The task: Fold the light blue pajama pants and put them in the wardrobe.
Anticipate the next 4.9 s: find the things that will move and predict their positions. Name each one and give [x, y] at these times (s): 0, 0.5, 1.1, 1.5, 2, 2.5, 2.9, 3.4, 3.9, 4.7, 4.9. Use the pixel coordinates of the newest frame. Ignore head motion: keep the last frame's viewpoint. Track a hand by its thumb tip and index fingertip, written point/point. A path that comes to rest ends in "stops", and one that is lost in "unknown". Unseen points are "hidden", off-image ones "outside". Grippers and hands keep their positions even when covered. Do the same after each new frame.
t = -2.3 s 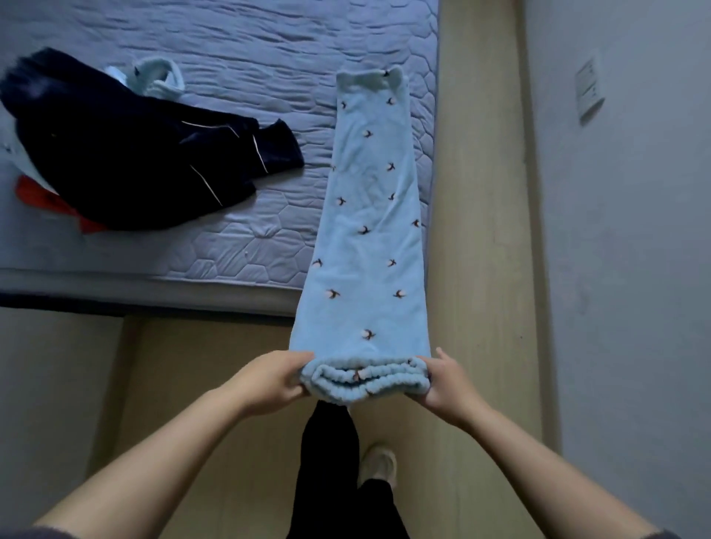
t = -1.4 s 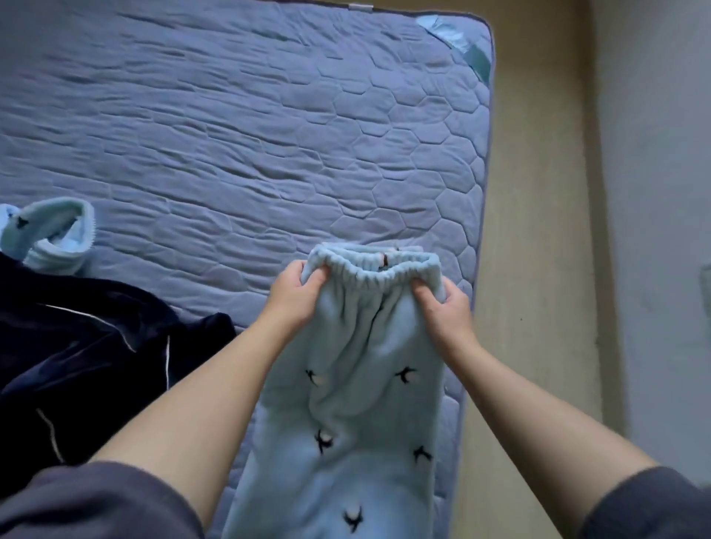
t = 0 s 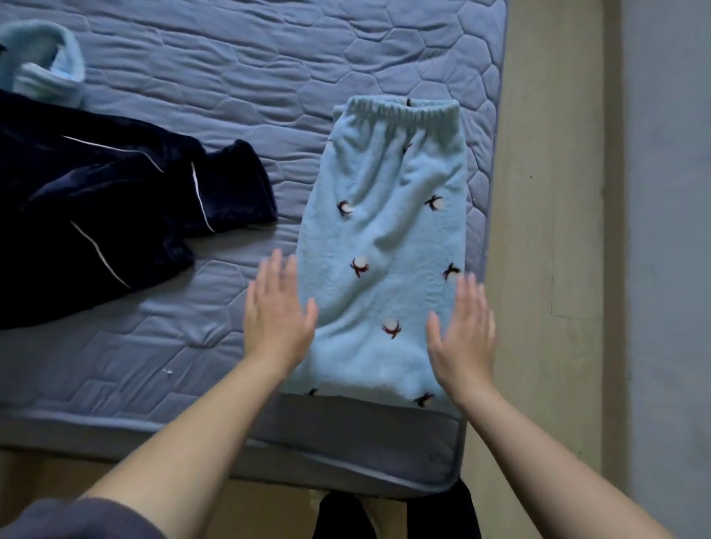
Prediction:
light blue pajama pants: [383, 261] [383, 261] [383, 261] [383, 261] [380, 266] [381, 378] [386, 284] [389, 273] [385, 329] hidden hidden
left hand: [309, 296]/[287, 253] [358, 233]/[344, 192] [311, 278]/[328, 249] [303, 365]/[338, 355] [290, 351]/[312, 340] [251, 525]/[300, 479] [288, 230]/[283, 213] [325, 196]/[316, 218] [314, 312]/[323, 332] unknown
right hand: [433, 310]/[463, 274] [399, 247]/[423, 210] [435, 288]/[431, 255] [443, 370]/[421, 348] [443, 358]/[415, 343] [464, 519]/[423, 476] [481, 272]/[473, 262] [461, 227]/[452, 247] [457, 315]/[432, 323] unknown

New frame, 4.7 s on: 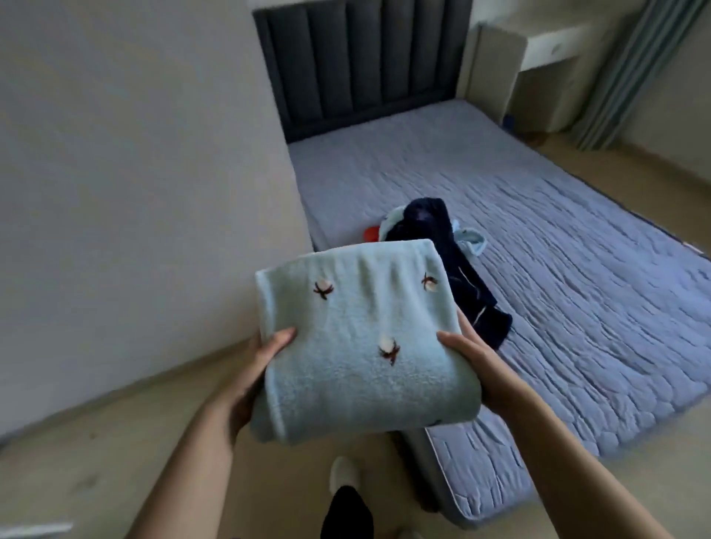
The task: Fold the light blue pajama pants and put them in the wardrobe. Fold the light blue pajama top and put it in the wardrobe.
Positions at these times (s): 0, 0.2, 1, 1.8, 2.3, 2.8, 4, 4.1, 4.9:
light blue pajama pants: [364, 342] [209, 431] hidden hidden hidden hidden hidden hidden hidden
left hand: [296, 330]/[301, 326] [111, 463]/[131, 427] unknown
right hand: [436, 333]/[436, 290] [296, 371]/[288, 318] unknown

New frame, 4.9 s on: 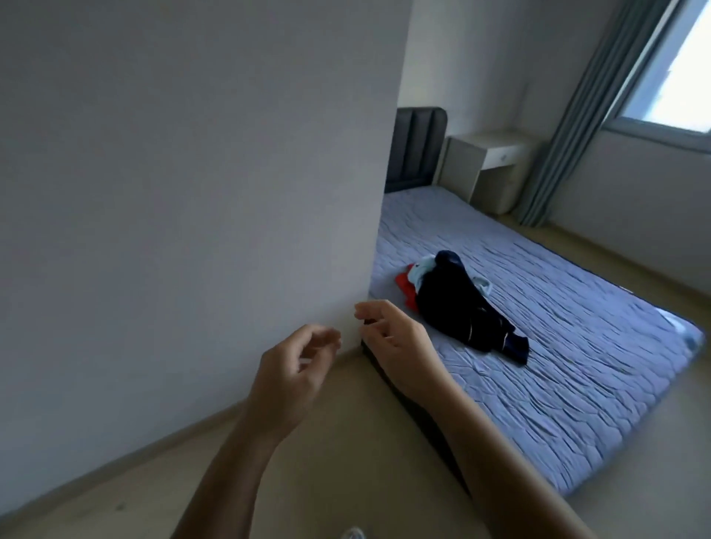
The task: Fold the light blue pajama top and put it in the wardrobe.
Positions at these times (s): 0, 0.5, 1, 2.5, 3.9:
light blue pajama top: [421, 270] [421, 270] [421, 270] [441, 266] [527, 234]
navy garment with white piping: [461, 306] [461, 306] [461, 306] [465, 306] [488, 239]
left hand: [337, 342]/[344, 341] [453, 264]/[463, 265] [457, 261]/[465, 260] [428, 258]/[433, 257] [530, 177]/[533, 175]
right hand: [364, 329]/[354, 311] [502, 277]/[497, 269] [499, 268]/[493, 264] [467, 308]/[470, 303] [562, 218]/[561, 220]

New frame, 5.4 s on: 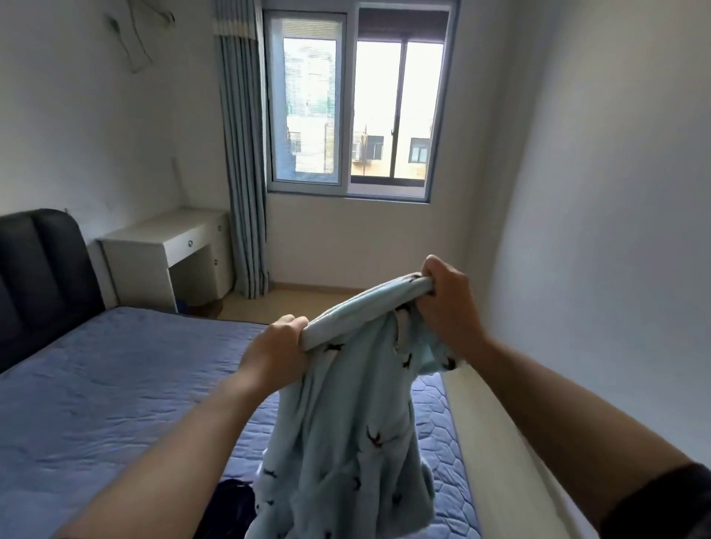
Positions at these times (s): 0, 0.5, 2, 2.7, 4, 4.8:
light blue pajama top: [350, 417] [422, 393] [384, 424] [429, 415] outside outside
navy garment with white piping: [228, 511] [228, 511] [228, 511] [228, 511] [228, 511] [132, 454]
left hand: [310, 345]/[306, 343] [376, 351]/[379, 338] [395, 327]/[379, 314] [346, 312]/[348, 314] outside/[230, 526] [151, 518]/[144, 508]
right hand: [419, 291]/[425, 287] [460, 250]/[457, 245] [427, 311]/[411, 309] [499, 294]/[476, 291] outside [193, 512]/[194, 505]

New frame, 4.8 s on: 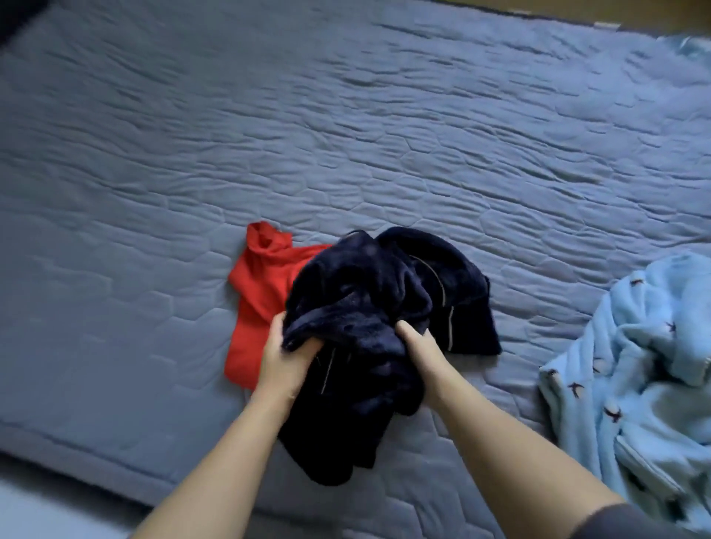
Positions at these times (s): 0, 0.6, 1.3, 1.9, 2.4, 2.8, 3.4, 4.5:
light blue pajama top: [642, 383] [642, 383] [642, 383] [598, 476] [579, 462] [594, 472] [591, 423] [638, 418]
navy garment with white piping: [361, 328] [202, 330] [248, 308] [283, 292] stops
left hand: [326, 331]/[307, 310] [264, 411]/[216, 379] [634, 500]/[569, 442] [547, 511]/[517, 482] [679, 504]/[637, 461] [682, 418]/[648, 413] [692, 232]/[667, 207] [428, 361]/[427, 370]
right hand: [388, 325]/[385, 311] [377, 408]/[380, 386] outside outside outside outside outside [492, 412]/[486, 369]

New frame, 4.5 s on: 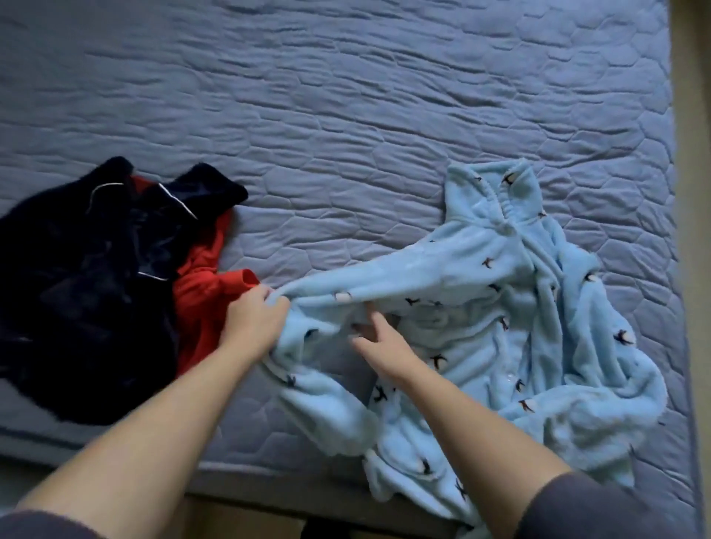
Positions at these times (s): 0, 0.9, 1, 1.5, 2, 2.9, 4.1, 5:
light blue pajama top: [505, 333] [475, 344] [478, 344] [481, 358] [488, 374] [454, 401] [468, 403] [493, 362]
left hand: [280, 297]/[279, 306] [407, 456]/[378, 418] [413, 461]/[375, 419] [369, 461]/[361, 468] [361, 482]/[371, 470] [273, 498]/[270, 481] [450, 512]/[410, 458] [609, 372]/[603, 354]
right hand: [352, 340]/[357, 302] [498, 441]/[494, 423] [495, 448]/[494, 426] outside/[561, 490] outside/[576, 536] outside outside [705, 421]/[704, 404]

